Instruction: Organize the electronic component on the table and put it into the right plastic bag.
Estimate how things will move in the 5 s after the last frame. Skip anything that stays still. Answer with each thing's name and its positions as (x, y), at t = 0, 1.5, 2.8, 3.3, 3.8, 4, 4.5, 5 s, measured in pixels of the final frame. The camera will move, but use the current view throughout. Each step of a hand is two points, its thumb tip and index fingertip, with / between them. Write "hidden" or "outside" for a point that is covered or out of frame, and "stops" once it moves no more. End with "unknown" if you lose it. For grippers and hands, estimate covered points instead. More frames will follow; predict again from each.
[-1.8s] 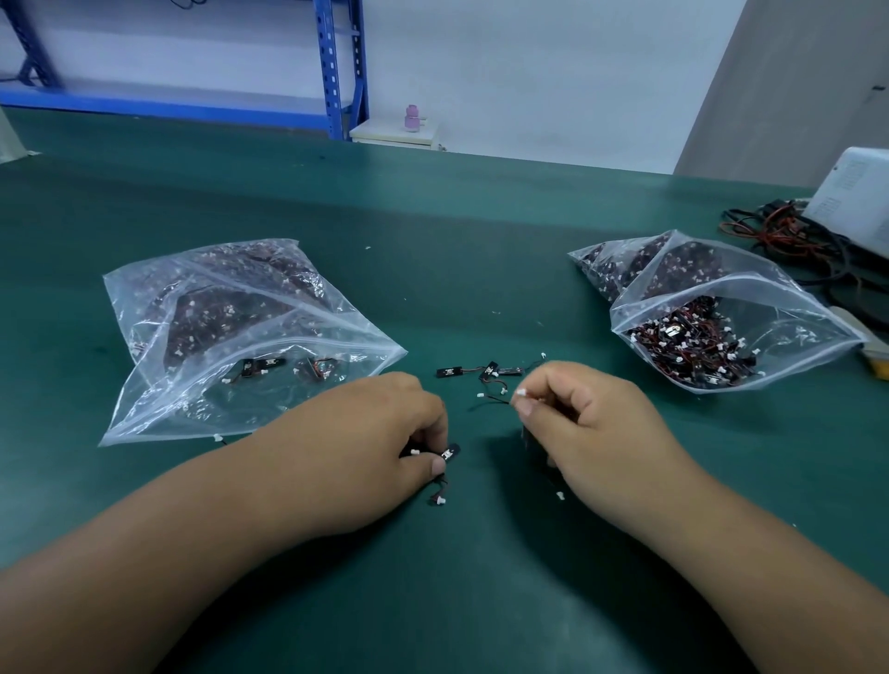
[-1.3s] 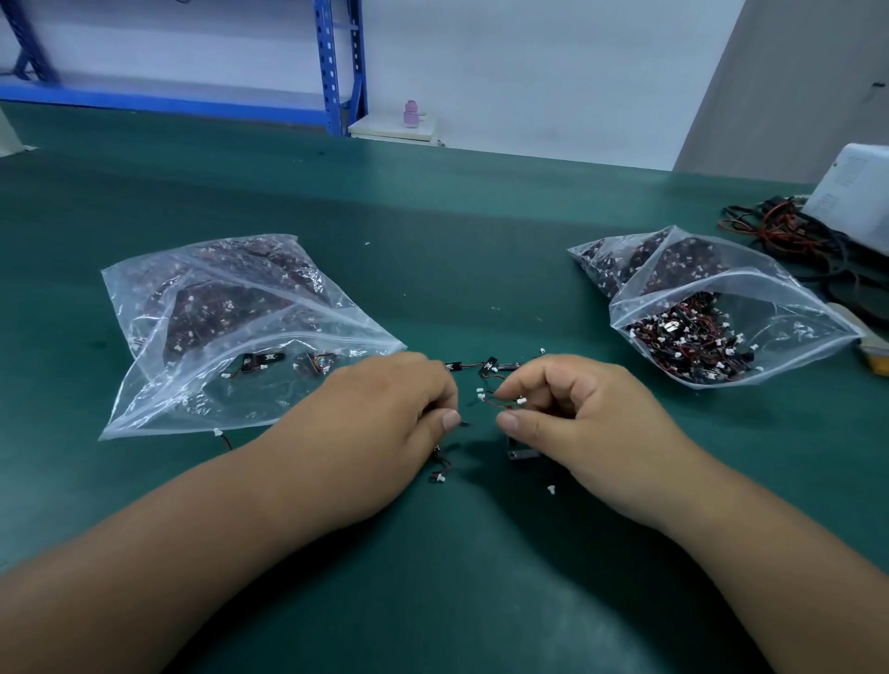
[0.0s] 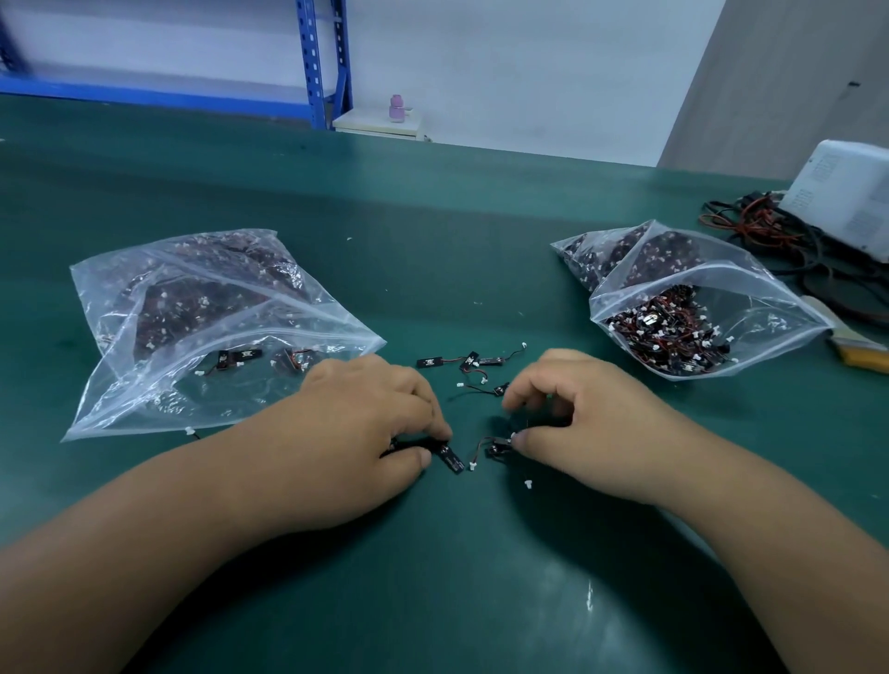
small black circuit strip with wire: (450, 459) (476, 452) stops
small black circuit strip with wire: hidden (435, 453) (439, 423) (524, 425) (516, 443) stops
left hand: (437, 449)/(462, 429) (428, 448)/(415, 445) (429, 420)/(451, 400) (403, 465)/(406, 415) (392, 438)/(396, 433) (404, 437)/(409, 434) (369, 440)/(396, 432) (375, 434)/(378, 430)
right hand: (511, 439)/(507, 417) (513, 412)/(531, 418) (443, 432)/(445, 436) (526, 398)/(535, 412) (522, 406)/(512, 391) (510, 391)/(506, 391) (536, 399)/(519, 407) (492, 418)/(488, 406)

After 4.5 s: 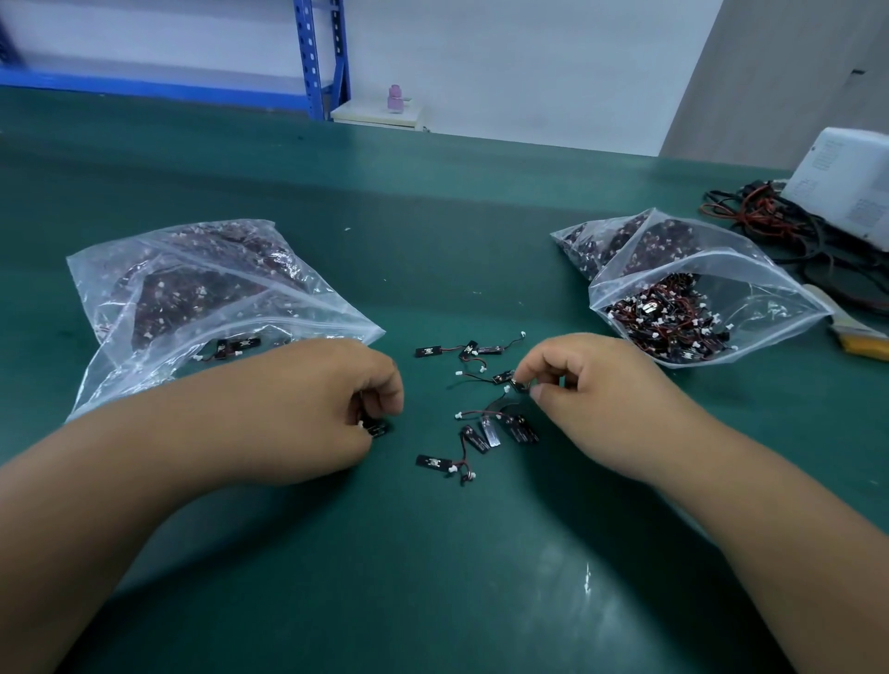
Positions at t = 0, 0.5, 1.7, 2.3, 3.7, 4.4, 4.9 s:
small black circuit strip with wire: (372, 425) (369, 417) (420, 382) (454, 381) (504, 429) hidden hidden
left hand: (367, 427)/(395, 419) (374, 421)/(377, 417) (413, 400)/(436, 368) (455, 402)/(459, 366) (389, 416)/(345, 413) (389, 412)/(349, 410) (360, 392)/(346, 401)
right hand: (534, 386)/(517, 393) (491, 405)/(487, 392) (506, 374)/(506, 335) (444, 416)/(436, 374) (516, 427)/(477, 332) (394, 399)/(407, 323) (370, 417)/(358, 385)

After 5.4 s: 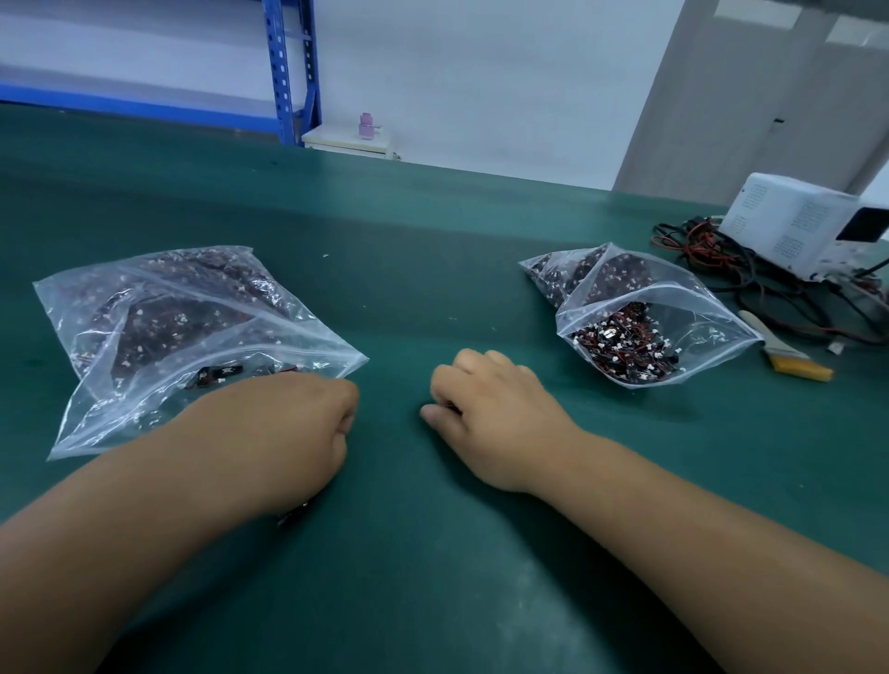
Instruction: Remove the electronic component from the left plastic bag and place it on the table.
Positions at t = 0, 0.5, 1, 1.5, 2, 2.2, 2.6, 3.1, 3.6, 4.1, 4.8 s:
small black circuit strip with wire: hidden hidden hidden (392, 463) (419, 432) (434, 421) (492, 398) (473, 403) (454, 407) stops
small black circuit strip with wire: hidden hidden hidden (344, 436) (354, 435) (368, 433) (376, 428) (387, 423) (408, 403) (491, 376) (477, 401)
left hand: (332, 418)/(333, 426) (339, 416)/(333, 422) (354, 430)/(352, 428) (307, 394)/(303, 385) (361, 442)/(363, 418) (388, 434)/(382, 424) (387, 417)/(374, 415) (387, 400)/(396, 404) (399, 389)/(406, 398) (385, 392)/(394, 385) (418, 476)/(427, 440)
right hand: (422, 405)/(450, 409) (487, 410)/(524, 419) (618, 304)/(633, 312) (395, 474)/(396, 427) (392, 441)/(401, 443) (405, 431)/(417, 437) (462, 403)/(467, 412) (450, 420)/(443, 417) (409, 409)/(415, 407) (479, 378)/(493, 399) (490, 387)/(480, 389)

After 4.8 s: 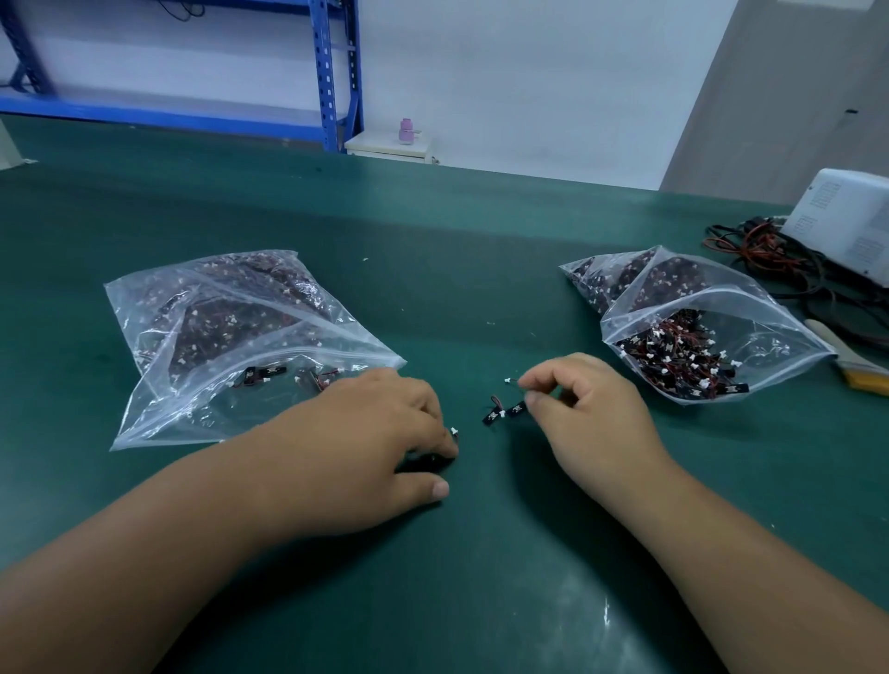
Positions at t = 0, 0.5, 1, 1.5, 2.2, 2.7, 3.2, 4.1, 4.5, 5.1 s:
small black circuit strip with wire: (428, 461) (435, 439) (444, 432) stops
small black circuit strip with wire: (493, 414) (493, 414) (493, 414) (493, 414) (493, 414) (493, 414) (492, 430) (485, 432) stops
small black circuit strip with wire: (517, 409) (519, 420) hidden hidden (505, 431) (523, 438) hidden hidden hidden (521, 435)
small black circuit strip with wire: hidden hidden hidden hidden hidden (342, 420) (361, 456) (435, 492) (444, 453) (530, 378)
left hand: (456, 484)/(464, 447) (455, 454)/(456, 388) (371, 439)/(344, 411) (307, 375)/(304, 356) (324, 401)/(328, 396) (335, 420)/(329, 408) (352, 446)/(346, 443) (425, 492)/(421, 489) (447, 454)/(445, 449) (427, 427)/(428, 396)
right hand: (530, 395)/(520, 396) (515, 429)/(484, 425) (456, 469)/(440, 425) (496, 442)/(470, 398) (547, 423)/(508, 427) (541, 443)/(525, 447) (485, 442)/(481, 436) (497, 417)/(492, 427) (445, 455)/(450, 463) (541, 376)/(535, 400)

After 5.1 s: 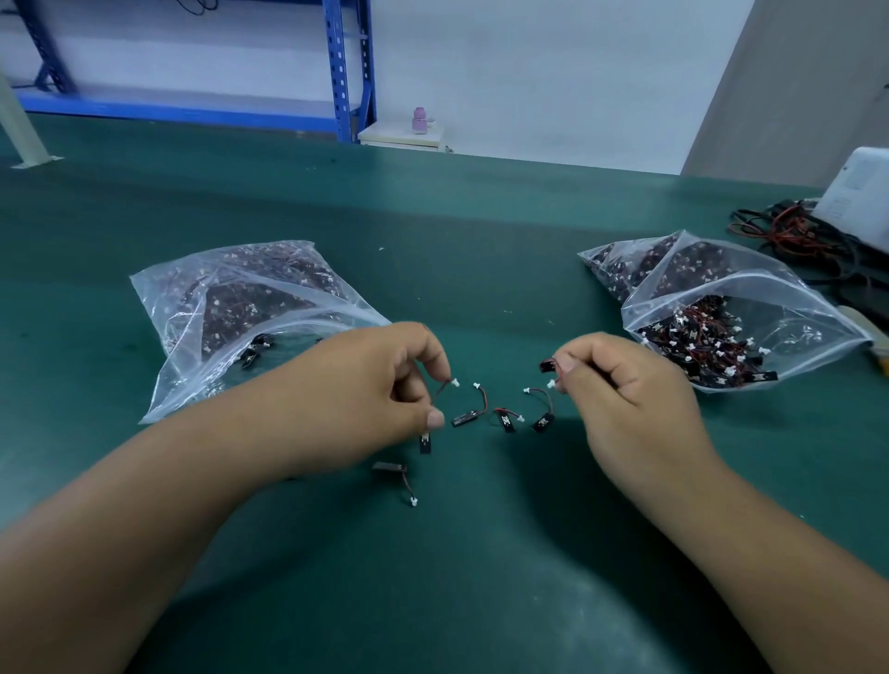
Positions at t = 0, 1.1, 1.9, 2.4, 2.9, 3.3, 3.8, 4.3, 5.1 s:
small black circuit strip with wire: (550, 366) (521, 409) (521, 409) (521, 409) hidden hidden hidden hidden hidden
small black circuit strip with wire: (425, 441) (470, 453) (398, 458) (443, 490) hidden hidden hidden hidden hidden
small black circuit strip with wire: hidden hidden (315, 457) (385, 487) (401, 497) (433, 478) (398, 503) (400, 469) (400, 469)
left hand: (446, 414)/(447, 382) (478, 434)/(469, 412) (308, 469)/(319, 423) (384, 497)/(386, 461) (384, 481)/(366, 450) (413, 453)/(392, 442) (422, 444)/(415, 437) (388, 439)/(389, 410) (291, 464)/(315, 437)
right hand: (561, 363)/(555, 387) (534, 368)/(525, 384) (417, 461)/(404, 465) (463, 483)/(468, 502) (484, 439)/(493, 448) (506, 422)/(506, 434) (504, 460)/(505, 472) (525, 408)/(511, 407) (488, 448)/(508, 460)

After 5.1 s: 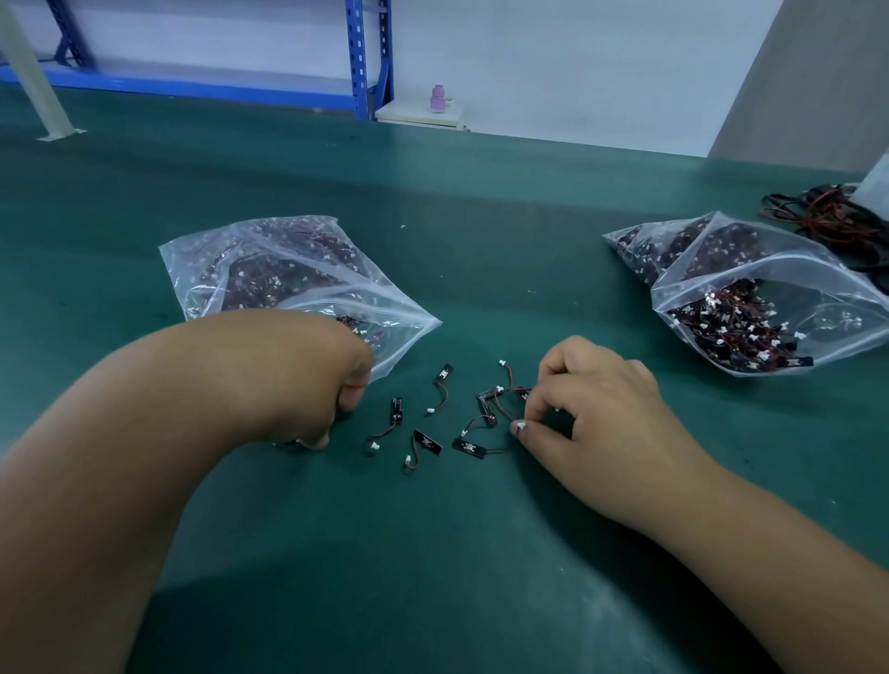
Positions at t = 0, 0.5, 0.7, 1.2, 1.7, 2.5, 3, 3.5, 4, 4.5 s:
small black circuit strip with wire: (299, 442) (309, 456) (297, 457) (426, 400) (549, 346) (530, 428) (548, 427) (555, 430) (551, 444) hidden
small black circuit strip with wire: (426, 442) (426, 442) (426, 442) (426, 442) (426, 442) (426, 442) (431, 444) (445, 440) hidden hidden
left hand: (320, 433)/(342, 407) (336, 427)/(356, 411) (329, 392)/(337, 386) (338, 458)/(325, 460) (557, 345)/(539, 348) (441, 370)/(399, 379) (442, 438)/(433, 438) (460, 417)/(462, 401) (484, 397)/(477, 406) (465, 422)/(472, 417)
right hand: (514, 424)/(534, 436) (530, 396)/(537, 414) (533, 411)/(524, 419) (533, 408)/(527, 417) (540, 369)/(531, 361) (544, 428)/(546, 437) (551, 424)/(573, 428) (574, 408)/(565, 404) (549, 430)/(567, 435) (544, 418)/(570, 436)

